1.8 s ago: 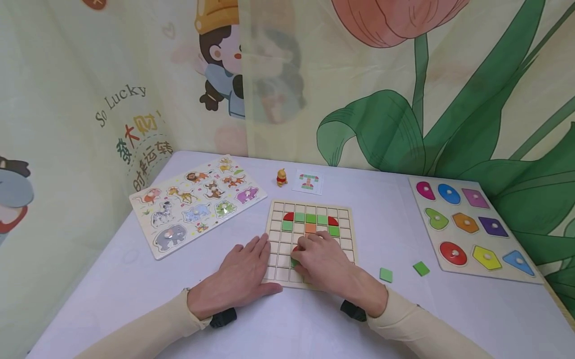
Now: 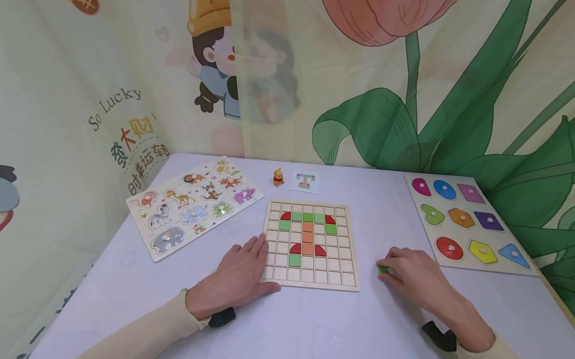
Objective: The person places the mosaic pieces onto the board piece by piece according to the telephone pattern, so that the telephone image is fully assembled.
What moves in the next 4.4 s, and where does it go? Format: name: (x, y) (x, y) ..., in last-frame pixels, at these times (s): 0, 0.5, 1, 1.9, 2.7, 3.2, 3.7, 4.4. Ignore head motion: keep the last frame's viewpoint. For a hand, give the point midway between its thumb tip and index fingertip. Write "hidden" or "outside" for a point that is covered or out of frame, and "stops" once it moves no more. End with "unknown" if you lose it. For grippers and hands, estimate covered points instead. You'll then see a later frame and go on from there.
green square tile: (384, 269) (369, 261) (319, 258) (305, 262) stops
right hand: (377, 275) (363, 268) (317, 263) (304, 265) (343, 254) (394, 261) (418, 269) (410, 268)

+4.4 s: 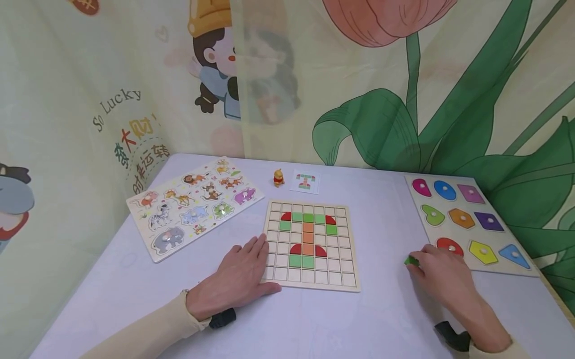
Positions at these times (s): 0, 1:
green square tile: (411, 261) (323, 256)
right hand: (410, 269) (323, 260)

